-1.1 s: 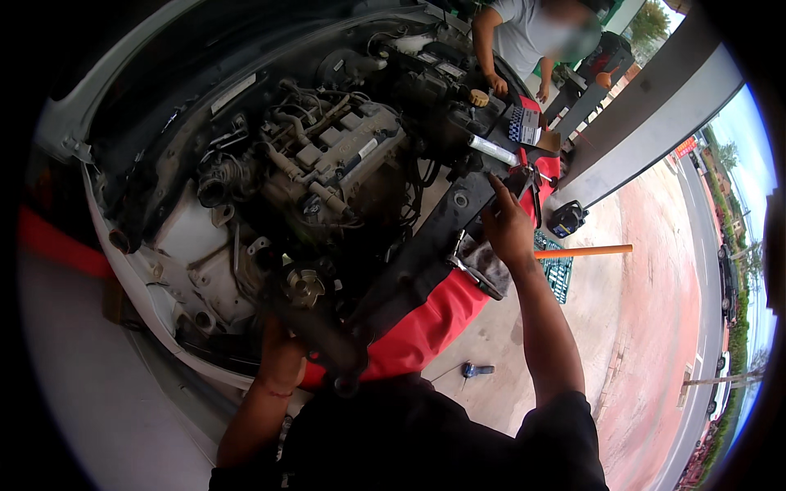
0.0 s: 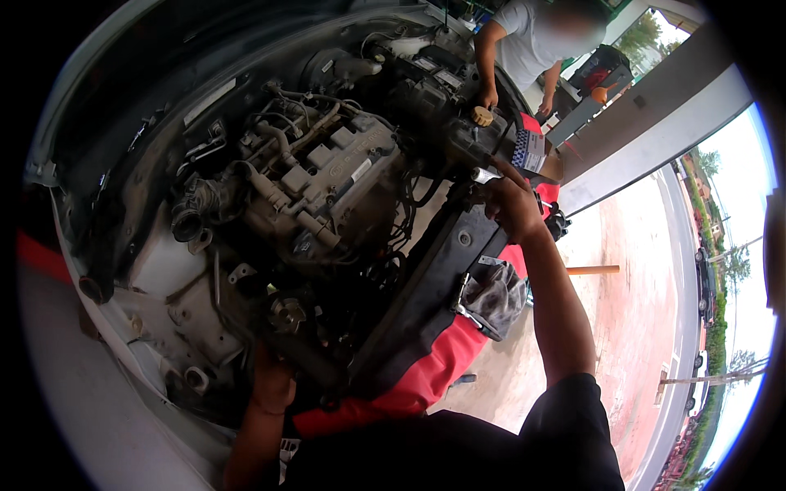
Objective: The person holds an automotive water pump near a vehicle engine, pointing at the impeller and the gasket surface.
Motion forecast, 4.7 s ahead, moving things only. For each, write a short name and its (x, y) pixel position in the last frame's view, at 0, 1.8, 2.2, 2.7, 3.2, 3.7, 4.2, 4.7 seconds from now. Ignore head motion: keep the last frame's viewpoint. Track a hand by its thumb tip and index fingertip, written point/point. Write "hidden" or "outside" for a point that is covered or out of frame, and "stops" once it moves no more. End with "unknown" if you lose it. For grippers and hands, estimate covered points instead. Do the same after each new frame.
dark metal water pump with impeller: (298, 344) (384, 433) (383, 431) (372, 426) (368, 429) (369, 422) (337, 385) (294, 355)
left hand: (289, 342)/(294, 314) (390, 441)/(391, 405) (383, 437)/(391, 400) (379, 433)/(371, 393) (371, 439)/(356, 388) (374, 432)/(352, 385) (338, 396)/(326, 352) (283, 359)/(290, 331)
right hand: (490, 185)/(483, 161) (473, 449)/(475, 442) (467, 459)/(460, 457) (446, 462)/(448, 464) (442, 466)/(443, 465) (444, 457)/(446, 460) (453, 444)/(464, 427) (467, 357)/(487, 322)

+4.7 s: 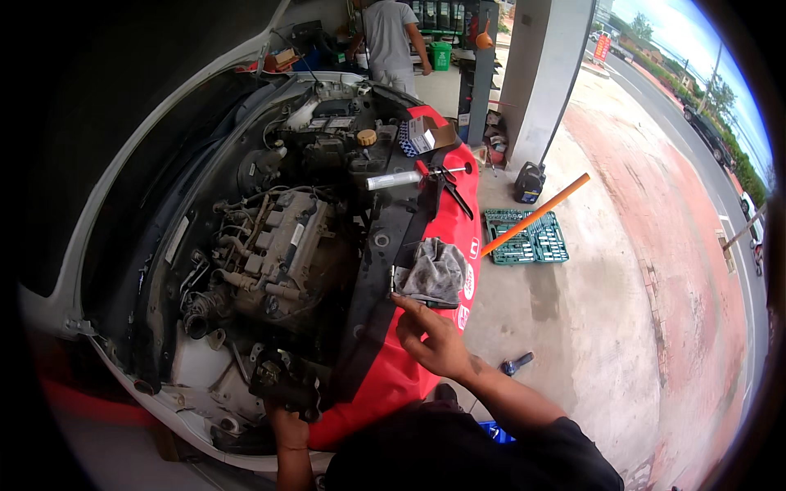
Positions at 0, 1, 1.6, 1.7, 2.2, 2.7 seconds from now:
dark metal water pump with impeller: (287, 383) (270, 378) (282, 397) (284, 397) stops
left hand: (277, 386)/(280, 367) (271, 394)/(261, 375) (272, 401)/(271, 384) (271, 401)/(271, 383) (270, 408)/(274, 391) (267, 406)/(272, 388)
right hand: (407, 333)/(398, 296) (447, 201)/(477, 173) (438, 207)/(468, 176) (439, 206)/(468, 176) (381, 196)/(369, 184) (376, 195)/(364, 193)

